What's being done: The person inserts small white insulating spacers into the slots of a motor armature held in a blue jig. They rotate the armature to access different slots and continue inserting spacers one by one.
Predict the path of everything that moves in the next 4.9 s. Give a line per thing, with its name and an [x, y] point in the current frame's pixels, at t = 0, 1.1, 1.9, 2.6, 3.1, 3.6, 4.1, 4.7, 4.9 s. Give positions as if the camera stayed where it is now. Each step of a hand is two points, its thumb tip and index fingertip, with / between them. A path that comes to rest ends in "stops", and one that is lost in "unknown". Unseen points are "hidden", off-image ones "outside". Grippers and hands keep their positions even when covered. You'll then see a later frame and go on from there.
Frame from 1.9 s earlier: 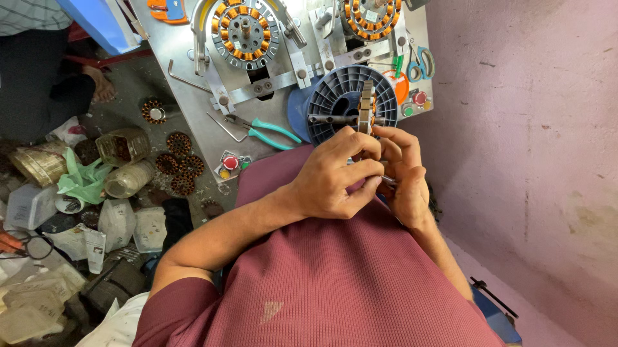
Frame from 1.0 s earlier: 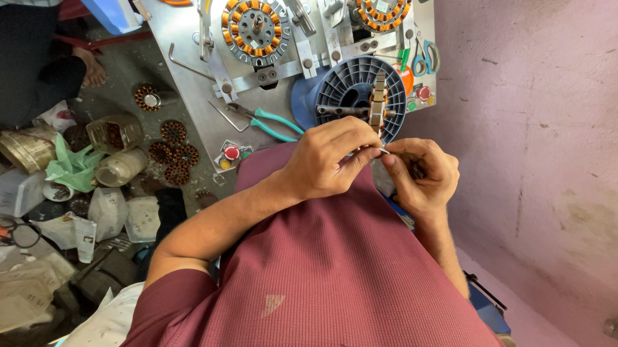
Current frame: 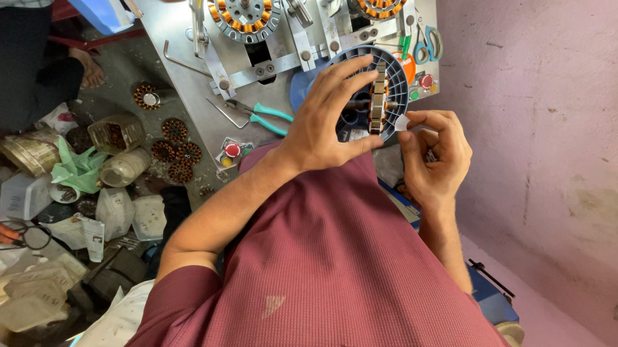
copper-wound armature with shaft: [378, 98] [380, 112] [382, 101] [380, 101] [377, 101] [376, 95] [371, 79] stops
small white insulating spacer: [401, 122] [388, 113] [393, 110] [388, 108] hidden hidden hidden hidden hidden
small white insulating spacer: hidden hidden hidden hidden hidden hidden [409, 159] [372, 145] [376, 133]
left hand: [380, 142]/[374, 71] [394, 140]/[391, 77] [374, 112]/[370, 93] [368, 107]/[371, 101] [369, 111]/[369, 107] [369, 104]/[364, 101] [405, 166]/[402, 156] [367, 135]/[369, 124] [371, 130]/[377, 115]
right hand: [404, 128]/[415, 118] [396, 112]/[395, 105] [399, 111]/[406, 107] [392, 111]/[395, 104] [391, 115]/[393, 112] [400, 111]/[394, 113] [451, 113]/[395, 114] [383, 154]/[398, 150] [386, 129]/[396, 130]

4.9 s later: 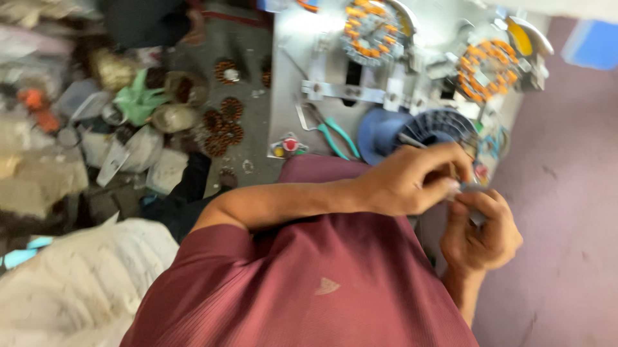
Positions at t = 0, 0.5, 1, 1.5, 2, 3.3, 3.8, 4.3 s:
small white insulating spacer: [454, 190] [461, 184] [469, 179] [472, 170] hidden [479, 130] [503, 147] hidden
left hand: [455, 185]/[468, 175] [452, 187]/[449, 184] [453, 188]/[450, 176] [459, 181]/[454, 172] [454, 158]/[450, 153] [451, 284]/[446, 268] [452, 270]/[455, 250] [458, 213]/[473, 178]
right hand: [460, 191]/[470, 195] [451, 187]/[464, 190] [472, 188]/[477, 191] [477, 175]/[481, 179] [464, 159]/[470, 160] [486, 133]/[493, 126] [509, 157]/[510, 149] [492, 155]/[492, 147]

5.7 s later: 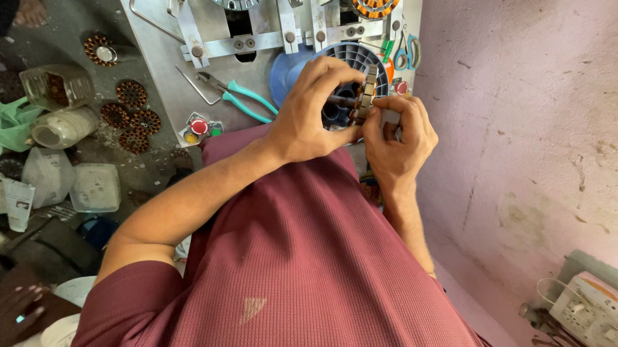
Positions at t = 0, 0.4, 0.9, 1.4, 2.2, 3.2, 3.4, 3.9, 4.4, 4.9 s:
copper-wound armature with shaft: [366, 95] [361, 98] [367, 99] [364, 100] [362, 93] [362, 93] [365, 107] [364, 110] [370, 96] [365, 105]
small white insulating spacer: hidden hidden hidden hidden [378, 134] [376, 106] [370, 97] [369, 102] [368, 107] hidden
left hand: [363, 128]/[362, 76] [352, 110]/[355, 100] [354, 103]/[358, 102] [355, 106]/[353, 105] [372, 136]/[370, 127] [363, 141]/[375, 77] [354, 159]/[378, 64] [353, 155]/[376, 68] [358, 130]/[362, 76] [355, 119]/[357, 103]
right hand: [376, 105]/[381, 102] [375, 114]/[384, 105] [365, 112]/[377, 105] [366, 115]/[375, 108] [383, 134]/[392, 129] [375, 115]/[388, 101] [375, 106]/[384, 94] [373, 113]/[372, 104] [373, 119]/[383, 102] [362, 118]/[373, 112]

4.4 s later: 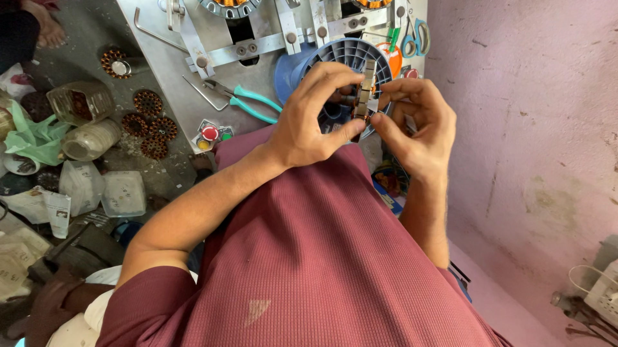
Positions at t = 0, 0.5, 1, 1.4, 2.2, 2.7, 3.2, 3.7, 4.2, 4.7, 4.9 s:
copper-wound armature with shaft: [365, 98] [365, 105] [359, 108] [361, 106] [365, 103] [299, 36] outside outside outside hidden hidden
copper-wound armature with shaft: hidden hidden hidden hidden [407, 112] [407, 112] [407, 112] outside [422, 108] [457, 127] [434, 129]
left hand: [364, 128]/[362, 73] [360, 118]/[361, 100] [352, 110]/[352, 106] [329, 107]/[332, 85] [357, 112]/[355, 104] [304, 115]/[295, 77] [298, 78]/[291, 38] [282, 96]/[279, 62] [319, 152]/[315, 143] [306, 301]/[300, 291] [286, 312]/[292, 299]
right hand: [379, 115]/[389, 98] [369, 115]/[380, 108] [371, 116]/[375, 109] [381, 122]/[380, 122] [345, 103]/[334, 109] [301, 26]/[291, 34] outside [306, 21]/[296, 28] [350, 133]/[337, 129] [402, 128]/[391, 123] [383, 128]/[376, 121]

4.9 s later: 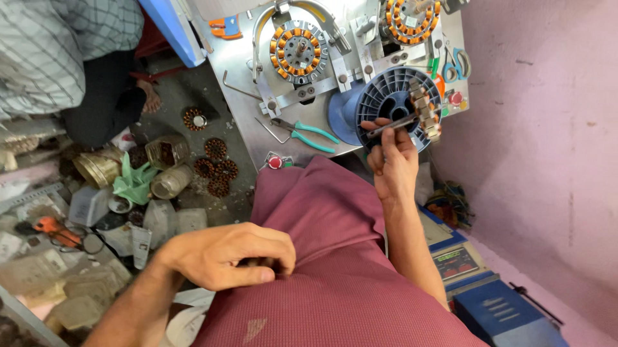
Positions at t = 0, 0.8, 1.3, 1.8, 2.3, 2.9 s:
copper-wound armature with shaft: [424, 110] [387, 128] [396, 126] stops
copper-wound armature with shaft: [298, 52] [263, 52] [262, 45] [259, 53] [250, 57] [109, 11]
left hand: [271, 281]/[282, 274] [286, 69]/[232, 58] [271, 75]/[236, 60] [250, 65]/[255, 66] [254, 69]/[262, 72] [228, 146]/[230, 146]
right hand: [391, 128]/[383, 122] [341, 163]/[343, 145] [323, 201]/[318, 186] [373, 254]/[366, 242] [375, 278]/[379, 273] [327, 257]/[341, 255]

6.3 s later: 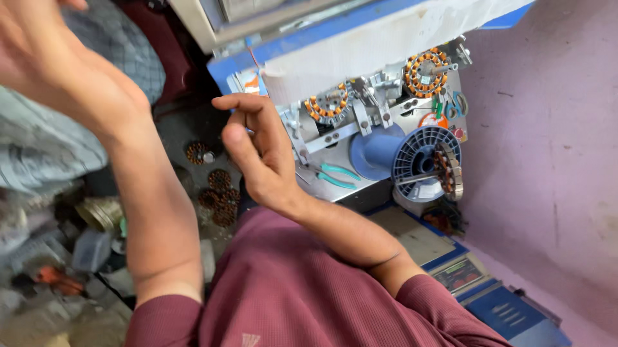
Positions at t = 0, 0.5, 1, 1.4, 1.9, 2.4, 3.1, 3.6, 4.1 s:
copper-wound armature with shaft: [447, 172] [447, 172] [447, 172] [447, 172] [447, 172] [447, 172] [408, 162] [412, 159] [410, 166]
small white insulating spacer: hidden hidden [374, 255] [422, 232] [460, 213] [456, 217] [453, 196] [451, 182] [447, 183]
left hand: [152, 79]/[136, 74] [335, 278]/[335, 273] [373, 251]/[372, 247] [415, 234]/[420, 230] [457, 223]/[462, 216] [455, 220]/[457, 219] [450, 217]/[451, 156] [447, 202]/[441, 175] [434, 187]/[436, 181]
right hand: [239, 124]/[230, 102] [346, 238]/[316, 226] [387, 246]/[379, 235] [420, 234]/[428, 231] [457, 218]/[467, 213] [455, 220]/[459, 206] [457, 185]/[462, 180] [455, 180]/[460, 177] [450, 184]/[457, 180]

